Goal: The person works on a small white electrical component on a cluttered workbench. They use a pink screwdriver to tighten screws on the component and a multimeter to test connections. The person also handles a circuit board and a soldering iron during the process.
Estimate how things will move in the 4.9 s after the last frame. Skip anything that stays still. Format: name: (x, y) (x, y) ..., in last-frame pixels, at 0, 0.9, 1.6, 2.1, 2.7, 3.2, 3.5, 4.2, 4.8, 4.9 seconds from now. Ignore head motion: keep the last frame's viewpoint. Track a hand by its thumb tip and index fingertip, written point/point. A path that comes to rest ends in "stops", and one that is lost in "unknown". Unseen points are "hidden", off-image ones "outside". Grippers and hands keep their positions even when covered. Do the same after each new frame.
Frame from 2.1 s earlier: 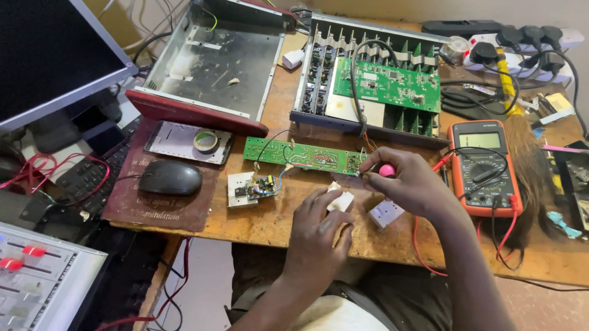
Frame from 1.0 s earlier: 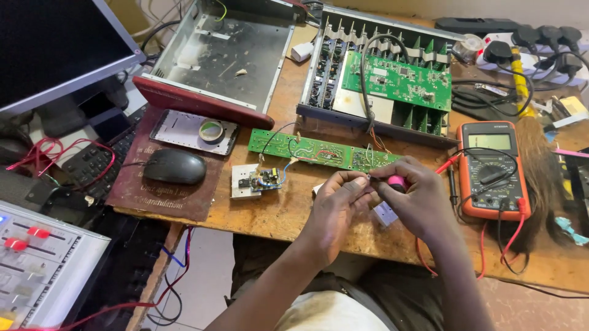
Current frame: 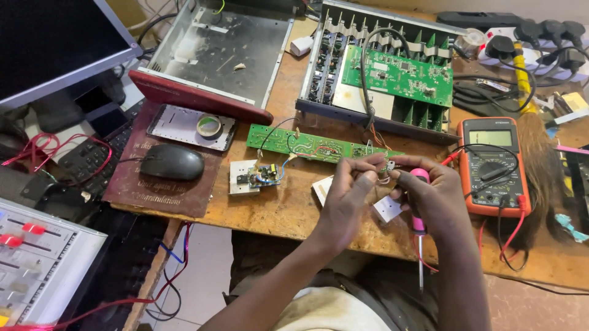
pink and black screwdriver: (419, 221) (425, 227) (439, 199) (421, 172) (418, 203) stops
pink toothbrush with dark bristles: (572, 150) (572, 150) (572, 150) (572, 150) (572, 150) (588, 150) (564, 148) outside hidden hidden
left hand: (373, 173)/(373, 170) (373, 190)/(372, 185) (307, 192)/(310, 182) (308, 191)/(313, 182) (354, 190)/(369, 182) (383, 172)/(384, 172) (391, 168)/(395, 170) (392, 175)/(394, 159) (392, 174)/(396, 161) (393, 174)/(398, 161)
right hand: (392, 176)/(392, 163) (395, 181)/(396, 169) (429, 175)/(448, 157) (412, 172)/(425, 145) (447, 177)/(455, 165) outside (564, 155)/(557, 128) (584, 151)/outside outside/(588, 137) outside/(584, 144)

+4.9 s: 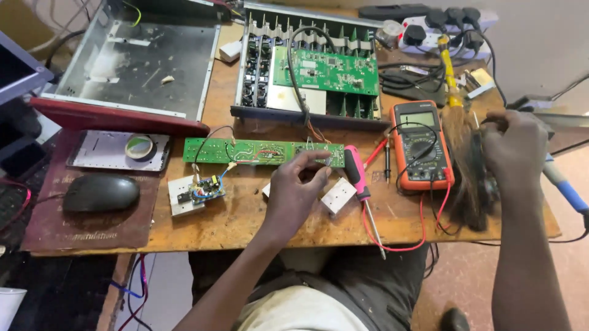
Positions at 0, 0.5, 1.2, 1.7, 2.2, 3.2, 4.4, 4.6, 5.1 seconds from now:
pink toothbrush with dark bristles: hidden hidden (499, 125) (339, 178) (337, 189) (337, 183) (339, 182) (338, 185) (385, 198)
left hand: (328, 171)/(332, 157) (328, 171)/(331, 158) (331, 173)/(334, 158) (323, 170)/(325, 159) (314, 178)/(321, 155) (316, 176)/(318, 154) (317, 177)/(318, 150) (317, 176)/(318, 152) (317, 178)/(322, 170)
right hand: (495, 126)/(488, 116) (490, 156)/(480, 163) (500, 138)/(501, 128) (346, 188)/(342, 172) (345, 211)/(338, 197) (346, 201)/(341, 193) (346, 199)/(341, 188) (347, 200)/(342, 188) (374, 200)/(381, 183)

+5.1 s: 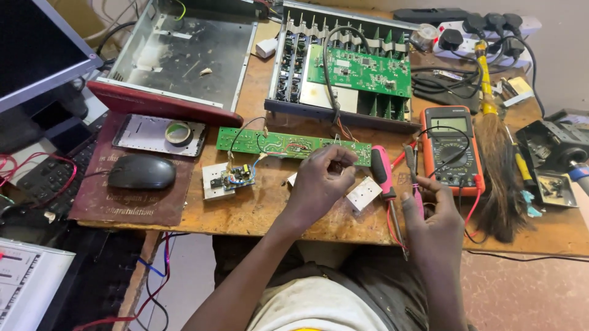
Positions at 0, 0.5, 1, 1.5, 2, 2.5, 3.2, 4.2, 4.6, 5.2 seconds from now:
pink toothbrush with dark bristles: (417, 195) (406, 190) (405, 178) (360, 146) (361, 150) (359, 154) (355, 145) (342, 156) (346, 154) (333, 215)
white plastic component block: (293, 179) (293, 179) (293, 179) (293, 179) (293, 179) (293, 179) hidden hidden hidden (307, 186)
left hand: (350, 170)/(355, 163) (329, 152)/(335, 144) (341, 131)/(341, 111) (327, 137)/(317, 109) (341, 127)/(328, 116) (342, 129)/(341, 118) (337, 127)/(338, 120) (332, 122)/(336, 117) (337, 125)/(341, 120) (315, 202)/(298, 166)
right hand: (406, 196)/(414, 181) (389, 199)/(399, 176) (390, 180)/(401, 161) (364, 150)/(359, 139) (362, 156)/(361, 140) (359, 163)/(354, 149) (355, 155)/(355, 141) (342, 164)/(343, 151) (348, 161)/(349, 148) (339, 226)/(328, 212)

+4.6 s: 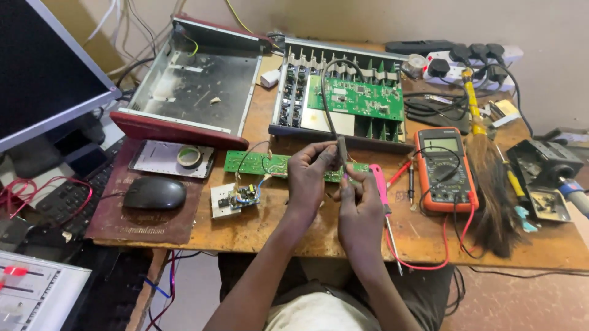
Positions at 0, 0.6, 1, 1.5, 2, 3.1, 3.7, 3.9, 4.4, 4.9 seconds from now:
pink toothbrush with dark bristles: (345, 174) (334, 232) (328, 214) (330, 215) (332, 221) (332, 215) (327, 217) (326, 214) (391, 219) (376, 226)
left hand: (336, 148)/(339, 143) (318, 219)/(300, 186) (317, 219)/(300, 191) (316, 218)/(300, 194) (317, 219)/(300, 193) (317, 219)/(301, 193) (318, 218)/(301, 191) (318, 218)/(301, 191) (328, 218)/(312, 191) (377, 226)/(352, 210)
right hand: (347, 180)/(347, 168) (340, 241)/(330, 229) (335, 235)/(329, 221) (339, 231)/(331, 219) (341, 235)/(331, 224) (339, 232)/(332, 219) (339, 232)/(328, 222) (338, 231)/(326, 216) (392, 224)/(383, 212) (391, 245)/(379, 228)

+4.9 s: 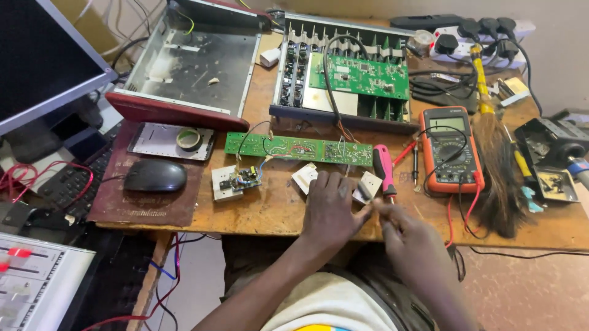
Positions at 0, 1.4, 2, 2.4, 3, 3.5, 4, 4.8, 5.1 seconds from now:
pink toothbrush with dark bristles: (375, 203) (374, 206) (430, 171) (409, 171) (412, 187) stops
left hand: (376, 204)/(351, 188) (376, 208)/(350, 186) (375, 214)/(353, 187) (320, 202)/(314, 182) (314, 195)/(295, 170) (309, 194)/(297, 169) (302, 199)/(293, 169) (288, 187)/(287, 185) (294, 181)/(292, 176)
right hand: (390, 222)/(379, 206) (392, 224)/(375, 207) (424, 184)/(433, 168) (408, 180)/(410, 161) (314, 137)/(309, 120) (350, 147)/(345, 137) (326, 174)/(316, 165) (321, 179)/(311, 171) (321, 178)/(312, 172)

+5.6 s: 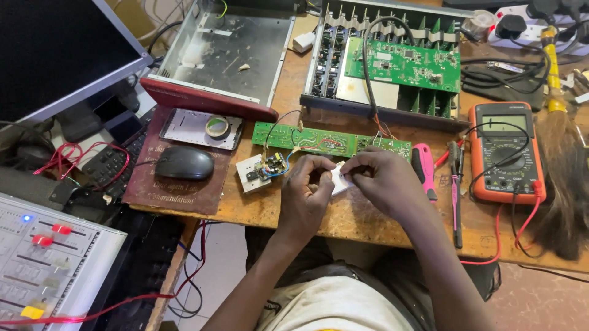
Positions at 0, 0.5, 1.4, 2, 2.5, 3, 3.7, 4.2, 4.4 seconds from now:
pink and black screwdriver: (429, 188) (429, 188) (429, 188) (429, 188) (424, 186) (454, 159) (381, 140) (366, 135) (371, 137)
left hand: (327, 175)/(332, 170) (341, 179)/(340, 174) (347, 183)/(345, 175) (345, 180)/(341, 174) (342, 178)/(340, 173) stops
right hand: (353, 177)/(344, 172) (354, 176)/(345, 167) (355, 175)/(347, 165) (358, 175)/(348, 164) (417, 187)/(436, 166) (453, 160)/(458, 131) (381, 143)/(393, 126) (352, 138)/(387, 118) (355, 138)/(385, 124)

